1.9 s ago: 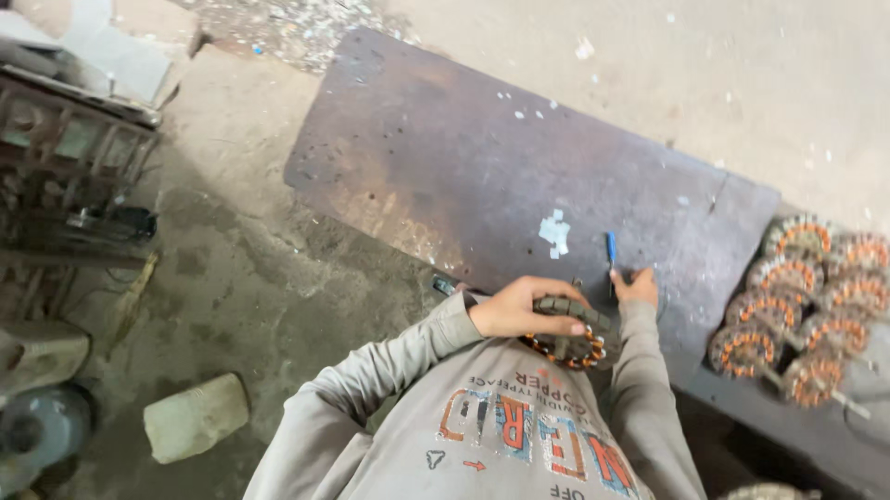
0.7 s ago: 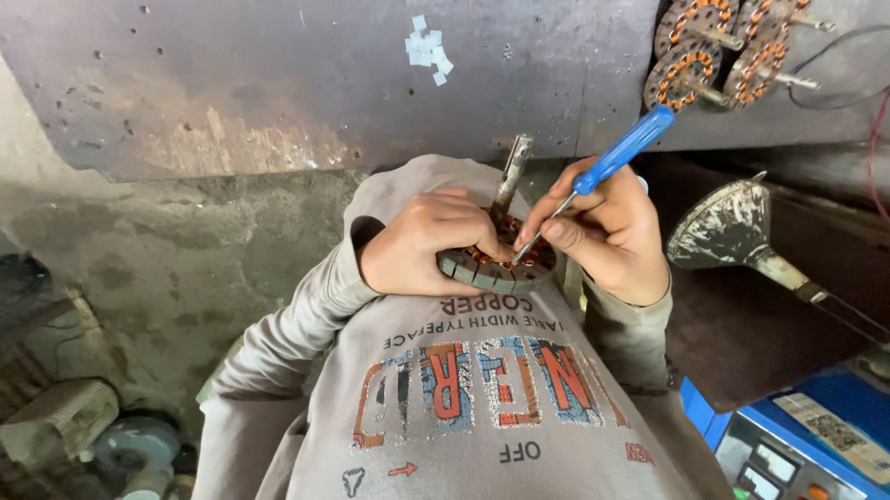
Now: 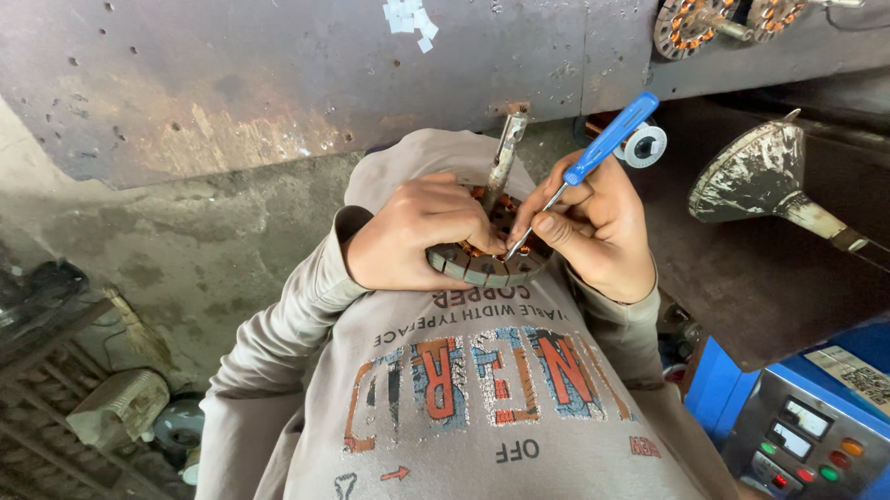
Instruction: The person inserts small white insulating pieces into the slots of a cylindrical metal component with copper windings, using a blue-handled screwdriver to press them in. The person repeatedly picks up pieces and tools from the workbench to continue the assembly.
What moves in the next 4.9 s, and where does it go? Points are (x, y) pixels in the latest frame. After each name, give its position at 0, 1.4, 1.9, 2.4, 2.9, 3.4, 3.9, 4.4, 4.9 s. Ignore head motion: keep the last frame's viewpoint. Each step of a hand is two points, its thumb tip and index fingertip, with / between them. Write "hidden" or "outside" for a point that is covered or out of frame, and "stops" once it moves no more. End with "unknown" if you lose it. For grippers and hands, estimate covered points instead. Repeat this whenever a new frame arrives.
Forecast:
copper-wound stator with shaft: (487, 243) (497, 245) (493, 247) (491, 242) (499, 213) (490, 166) (504, 150) stops
blue-handled screwdriver: (576, 174) (579, 183) (567, 188) (570, 172) (575, 106) (560, 203) (545, 216) (536, 207) (541, 214)
small white insulating piece: hidden hidden hidden hidden (507, 231) (496, 149) (522, 148) (526, 153) (525, 158)
left hand: (472, 287)/(484, 253) (487, 280)/(484, 253) (480, 279)/(480, 255) (478, 275)/(483, 242) (497, 248)/(490, 203) (486, 166)/(485, 136) (503, 161)/(502, 130) (508, 164)/(507, 136) (509, 167)/(506, 141)
right hand: (537, 217)/(557, 187) (543, 224)/(565, 193) (531, 229)/(549, 200) (533, 221)/(549, 189) (546, 163)/(553, 130) (549, 202)/(557, 187) (531, 165)/(540, 148) (532, 159)/(544, 148) (534, 162)/(547, 154)

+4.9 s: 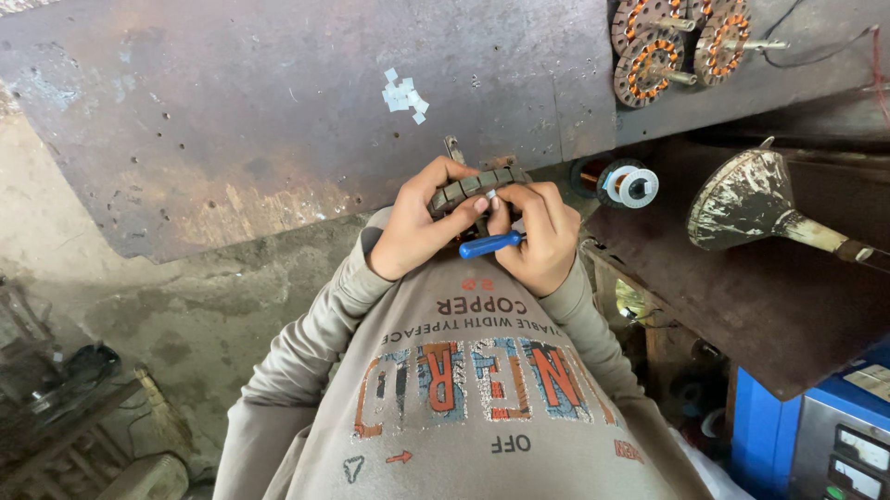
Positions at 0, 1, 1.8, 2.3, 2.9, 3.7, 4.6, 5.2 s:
copper-wound stator with shaft: (478, 193) (476, 181) (489, 232) (496, 239) (493, 224) (430, 207) (422, 212) (419, 206)
blue-handled screwdriver: (509, 240) (529, 126) (447, 135) (458, 130) (471, 117) (520, 72) (457, 164) (484, 181)
small white insulating piece: (491, 196) (495, 89) (394, 159) (399, 157) (429, 126) (473, 95) stops
left hand: (480, 205)/(476, 184) (477, 204)/(461, 163) (466, 230)/(475, 197) (467, 241)/(487, 230) (473, 229)/(465, 210) (421, 214)/(406, 186) (437, 224)/(428, 181) (437, 221)/(418, 188)
right hand: (498, 198)/(506, 190) (507, 101)/(506, 102) (415, 153)/(407, 154) (407, 159)/(410, 163) (442, 122)/(446, 125) (495, 64)/(509, 75) (457, 177)/(486, 145) (478, 174)/(505, 161)

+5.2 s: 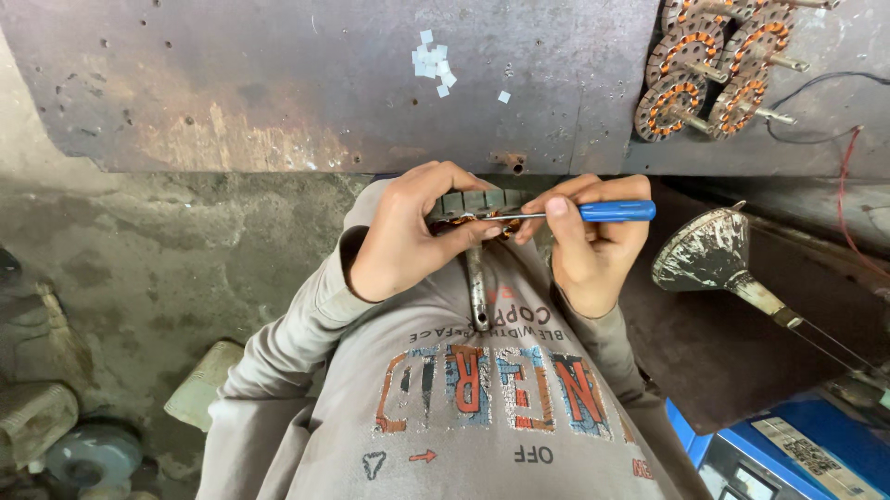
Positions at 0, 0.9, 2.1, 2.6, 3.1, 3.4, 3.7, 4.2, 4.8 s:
copper-wound stator with shaft: (478, 214) (473, 212) (439, 215) (462, 211) (441, 199) (439, 203) (448, 209) (455, 207) (445, 210)
blue-handled screwdriver: (573, 212) (586, 169) (468, 208) (582, 70) (522, 80) stops
small white insulating piece: (503, 97) (503, 97) (503, 97) (503, 97) (512, 87) (506, 105) (498, 130) (467, 220) (440, 224)
left hand: (491, 233)/(484, 196) (483, 228)/(469, 201) (472, 228)/(477, 189) (464, 224)/(446, 198) (442, 210)/(421, 188) (445, 212)/(425, 190) (439, 222)/(437, 192) (453, 225)/(458, 192) (447, 232)/(441, 205)
right hand: (555, 199)/(583, 192) (566, 162)/(589, 157) (453, 222)/(460, 188) (560, 44)/(576, 31) (508, 98)/(514, 78) (509, 90)/(505, 78) (523, 58)/(527, 46) (495, 216)/(485, 207) (483, 232)/(469, 220)

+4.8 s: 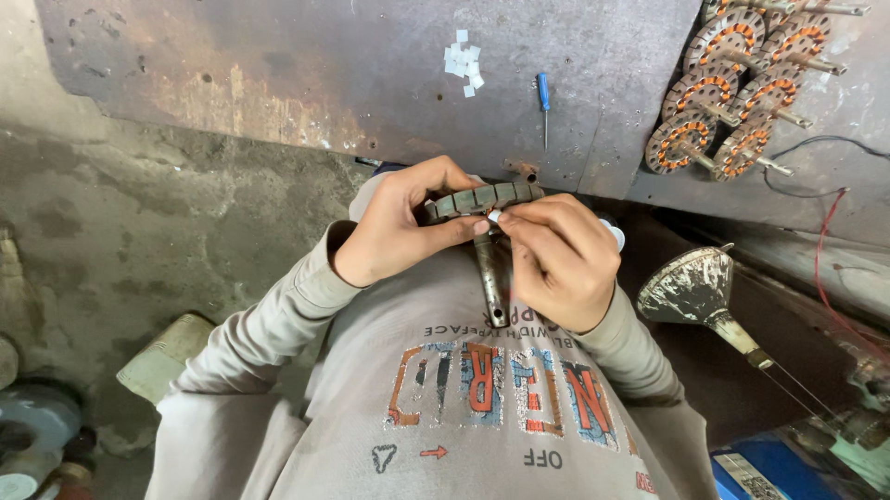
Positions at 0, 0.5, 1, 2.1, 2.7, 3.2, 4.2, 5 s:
copper-wound stator with shaft: (480, 206) (487, 203) (499, 236) (492, 206) (508, 210) stops
blue-handled screwdriver: (544, 108) (544, 108) (544, 108) (544, 108) (554, 104) (601, 80) (591, 223) (684, 225)
left hand: (478, 228)/(477, 200) (485, 226)/(485, 190) (500, 262)/(497, 216) (503, 227)/(497, 185) (515, 236)/(518, 184) (508, 233)/(513, 184) (513, 232)/(515, 194) (507, 232)/(509, 195)
right hand: (515, 232)/(509, 218) (504, 246)/(493, 213) (489, 283)/(524, 192) (589, 87)/(583, 94) (539, 105)/(568, 102) (597, 69)/(618, 70) (562, 211)/(611, 205) (636, 214)/(729, 202)

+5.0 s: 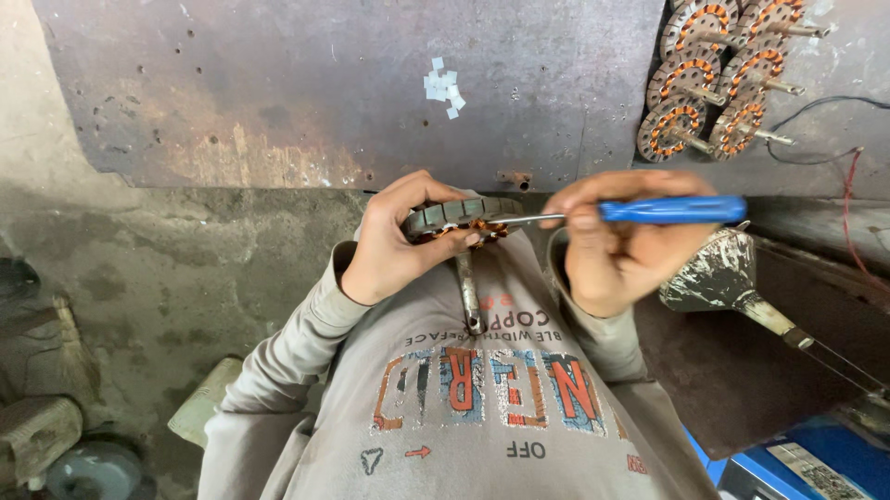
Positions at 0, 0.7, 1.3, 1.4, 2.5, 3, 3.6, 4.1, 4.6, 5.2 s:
copper-wound stator with shaft: (462, 221) (411, 223) (419, 217) (413, 220) (415, 216) (409, 230) (448, 207) (462, 202) stops
blue-handled screwdriver: (612, 211) (427, 219) (534, 79) (524, 77) hidden hidden (503, 78) stops
small white insulating piece: hidden hidden hidden hidden hidden (482, 54) (498, 195) (483, 209) (486, 213) (478, 206)
left hand: (468, 239)/(463, 205) (457, 239)/(447, 210) (423, 236)/(399, 219) (416, 238)/(391, 224) (419, 230)/(397, 219) (412, 240)/(390, 231) (445, 222)/(438, 196) (463, 218)/(457, 194) stops
right hand: (569, 207)/(648, 184) (468, 232)/(451, 190) (518, 81)/(531, 61) (515, 80)/(529, 60) (468, 63)/(474, 48) (477, 47)/(486, 37) (515, 197)/(519, 189) (511, 220)/(494, 207) (508, 218)/(497, 211) (502, 242)/(482, 210)

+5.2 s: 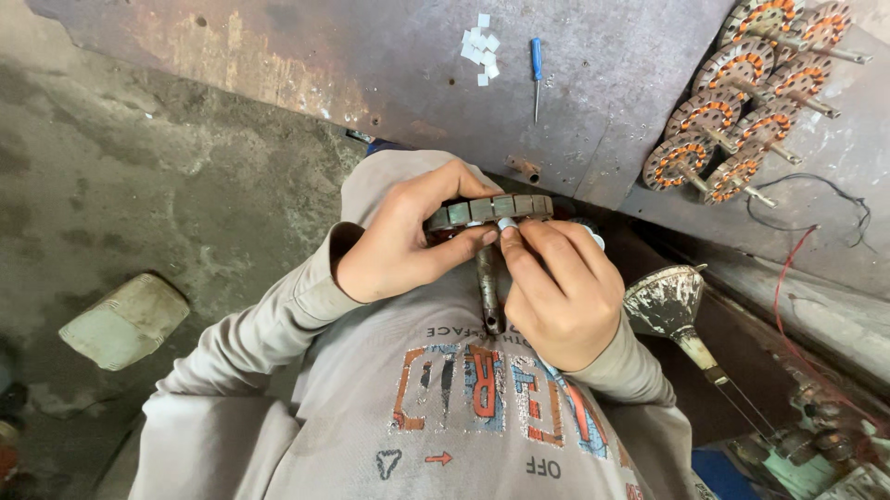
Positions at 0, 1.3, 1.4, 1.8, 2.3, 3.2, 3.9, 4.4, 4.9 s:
copper-wound stator with shaft: (488, 215) (537, 281) (535, 280) (510, 217) (494, 207) (484, 214) (469, 207) (419, 237) (416, 226)
left hand: (481, 236)/(490, 204) (517, 365)/(529, 314) (523, 362)/(533, 314) (512, 259)/(520, 191) (483, 228)/(496, 193) (472, 231)/(474, 199) (468, 215)/(454, 187) (411, 246)/(392, 235) (406, 224)/(390, 207)
right hand: (519, 267)/(511, 230) (526, 396)/(575, 295) (516, 394)/(567, 295) (503, 269)/(551, 181) (527, 234)/(552, 197) (504, 241)/(510, 225) (548, 107)/(546, 82) (508, 35)/(517, 16) (496, 46)/(514, 38)

